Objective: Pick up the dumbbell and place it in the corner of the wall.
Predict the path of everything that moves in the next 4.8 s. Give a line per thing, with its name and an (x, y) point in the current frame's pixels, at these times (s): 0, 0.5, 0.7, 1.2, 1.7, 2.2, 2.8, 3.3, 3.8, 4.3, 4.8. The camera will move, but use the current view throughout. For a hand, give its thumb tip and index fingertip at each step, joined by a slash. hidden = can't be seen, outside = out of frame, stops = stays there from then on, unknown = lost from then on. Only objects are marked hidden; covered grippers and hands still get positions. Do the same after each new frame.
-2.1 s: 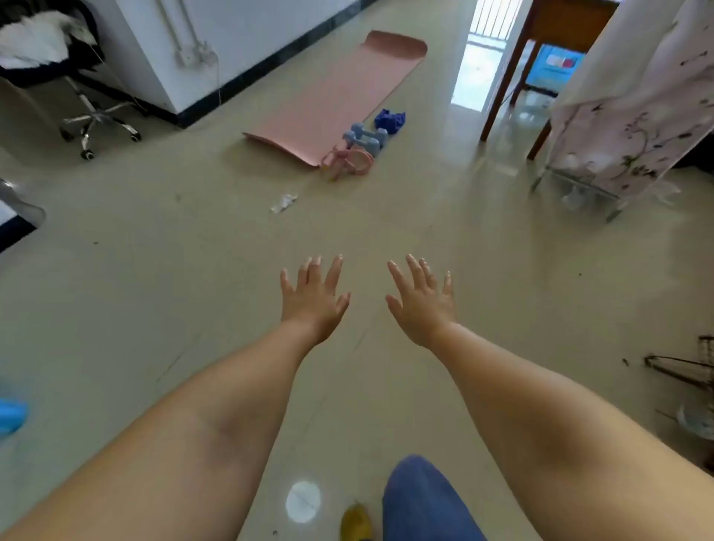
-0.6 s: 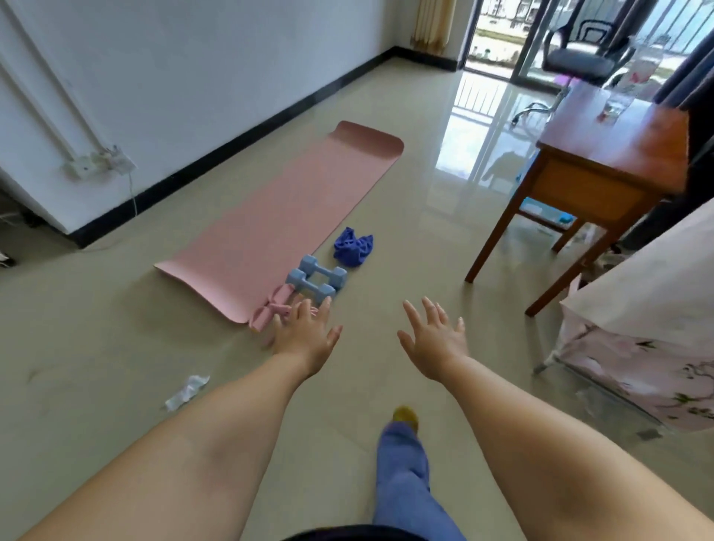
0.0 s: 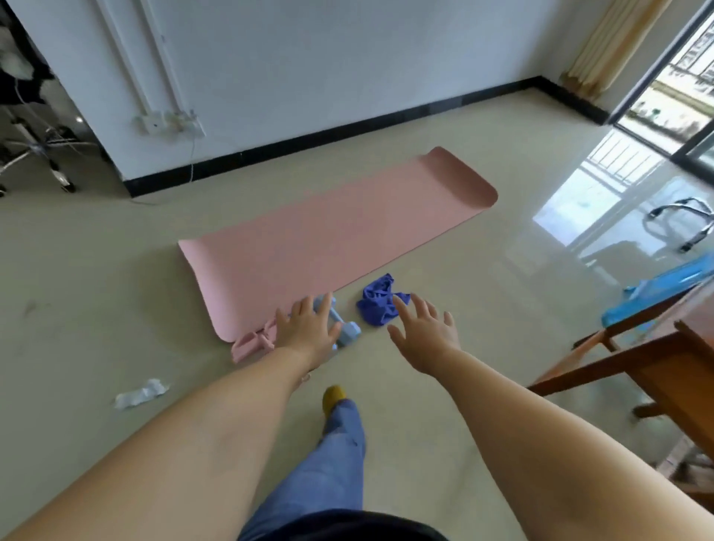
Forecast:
light blue dumbbell: (313, 327) (313, 327) (313, 327) (313, 327) (313, 336) (328, 311) (347, 255) (359, 241) (446, 216) (525, 193) (552, 147)
light blue dumbbell: (338, 319) (338, 319) (338, 319) (338, 319) (336, 318) (365, 283) (409, 221) (447, 230) (536, 241) (609, 217) (627, 172)
left hand: (338, 319)/(327, 290) (347, 248)/(331, 237) (333, 271)/(314, 264) (325, 325)/(308, 325) (316, 330)/(317, 329) (333, 305)/(333, 303) (354, 245)/(355, 244) (371, 232)/(370, 231) (461, 212)/(458, 211) (538, 189)/(537, 189) (563, 144)/(563, 143)
right hand: (390, 323)/(395, 292) (380, 241)/(377, 227) (359, 259)/(354, 251) (338, 315)/(339, 308) (331, 321)/(333, 320) (357, 288)/(360, 285) (396, 225)/(403, 222) (433, 228)/(438, 229) (523, 235)/(527, 235) (596, 210)/(597, 212) (618, 166)/(618, 168)

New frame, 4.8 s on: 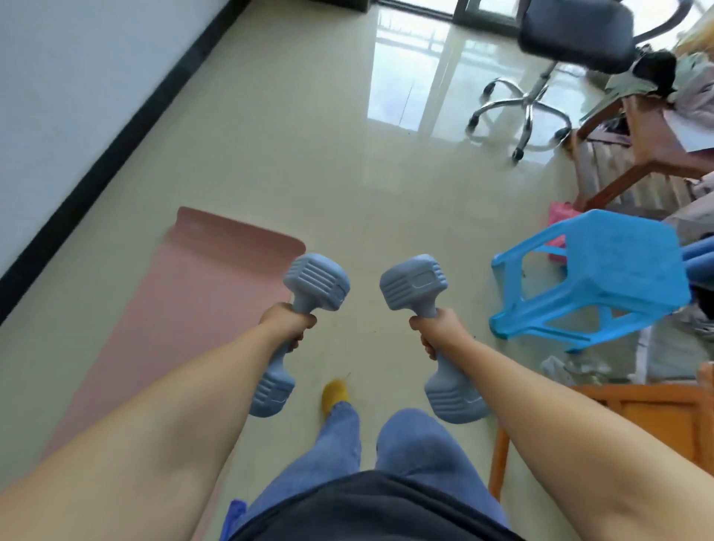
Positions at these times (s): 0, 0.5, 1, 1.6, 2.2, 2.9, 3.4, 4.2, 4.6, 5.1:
light blue dumbbell: (292, 331) (304, 169) (301, 38) outside outside outside (336, 18) (339, 5) stops
light blue dumbbell: (436, 337) (426, 186) (402, 50) outside outside (363, 8) (359, 37) (353, 40) stops
left hand: (306, 324)/(304, 326) (314, 166)/(313, 166) (311, 36)/(310, 36) outside outside outside (340, 16)/(340, 14) outside outside outside
right hand: (416, 324)/(418, 330) (410, 165)/(412, 168) (384, 25)/(387, 27) outside outside outside (352, 14)/(352, 11) outside outside outside

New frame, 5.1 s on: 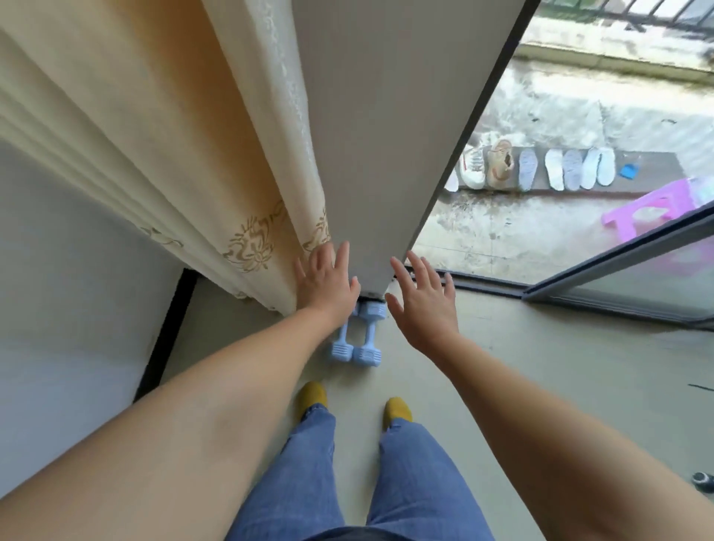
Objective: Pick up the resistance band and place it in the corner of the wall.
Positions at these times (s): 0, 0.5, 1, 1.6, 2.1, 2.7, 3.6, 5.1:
left hand: (351, 272)/(342, 236) (312, 383)/(269, 366) outside unknown
right hand: (388, 290)/(396, 254) (355, 347)/(331, 315) outside outside unknown

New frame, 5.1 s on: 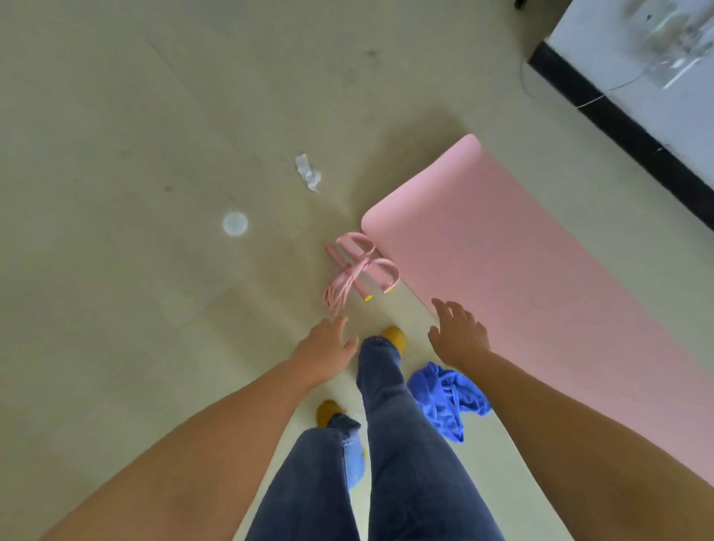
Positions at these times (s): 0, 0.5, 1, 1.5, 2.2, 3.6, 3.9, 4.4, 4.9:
pink pedal resistance band: (358, 269) (358, 269) (351, 267) (362, 191) (603, 305) outside outside outside outside
right hand: (434, 327)/(434, 298) (390, 283)/(393, 272) (373, 287)/(380, 282) (395, 232)/(410, 229) (573, 410)/(596, 432) outside outside unknown

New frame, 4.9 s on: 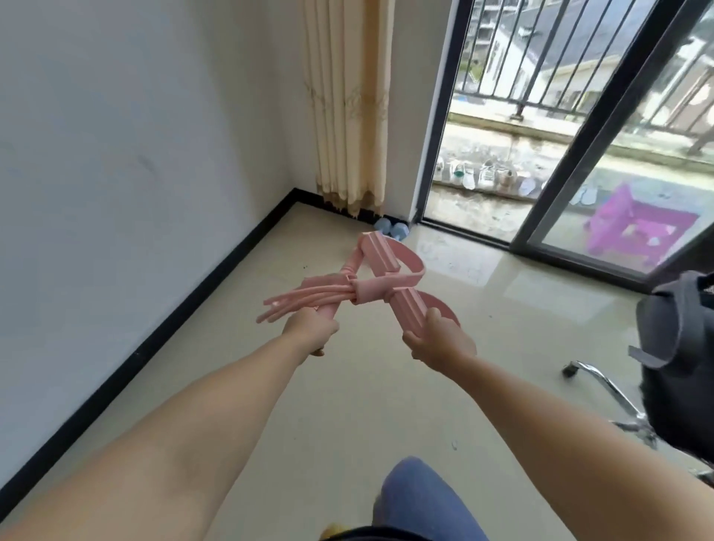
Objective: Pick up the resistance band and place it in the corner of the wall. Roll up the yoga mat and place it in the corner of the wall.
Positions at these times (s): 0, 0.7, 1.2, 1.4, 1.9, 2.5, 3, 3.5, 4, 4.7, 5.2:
pink pedal resistance band: (368, 290) (358, 174) (336, 182) (339, 207) (345, 237) (343, 244) (343, 244) (343, 244) (343, 244) hidden hidden
left hand: (332, 322)/(327, 321) (337, 187)/(335, 192) (321, 183)/(316, 192) (328, 211)/(323, 217) (336, 242)/(331, 244) (331, 204)/(329, 206) (298, 130)/(292, 126) (270, 158)/(253, 158) (275, 248)/(250, 260) (239, 448)/(199, 494) outside
right hand: (410, 332)/(424, 325) (380, 187)/(388, 190) (344, 189)/(351, 192) (343, 215)/(348, 216) (347, 245)/(349, 249) (341, 208)/(347, 211) (310, 121)/(313, 117) (279, 139)/(268, 137) (257, 221)/(234, 230) (188, 405)/(151, 433) outside

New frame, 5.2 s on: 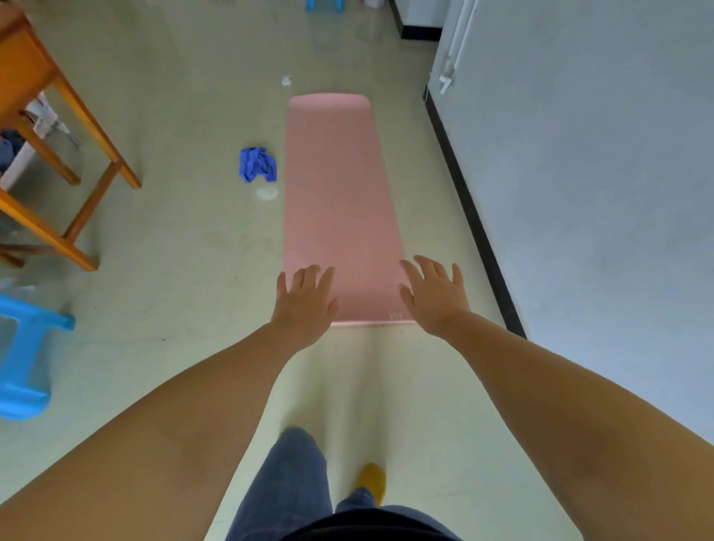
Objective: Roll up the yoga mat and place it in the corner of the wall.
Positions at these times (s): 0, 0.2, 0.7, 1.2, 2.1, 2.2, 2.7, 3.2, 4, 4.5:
pink yoga mat: (340, 201) (340, 201) (340, 201) (345, 275) (344, 262) (346, 263) (344, 257) (344, 251) (344, 241) (343, 231)
left hand: (334, 294)/(330, 262) (328, 254)/(324, 228) (334, 244)/(331, 231) (345, 329)/(347, 317) (340, 316)/(346, 299) (339, 317)/(347, 301) (338, 303)/(343, 291) (334, 301)/(335, 297) (334, 295)/(340, 274) (325, 281)/(335, 270)
right hand: (404, 281)/(403, 257) (384, 243)/(385, 224) (368, 243)/(370, 234) (358, 328)/(351, 318) (356, 303)/(356, 300) (355, 304)/(353, 298) (356, 298)/(348, 295) (351, 295)/(350, 294) (352, 283)/(354, 276) (357, 279)/(349, 271)

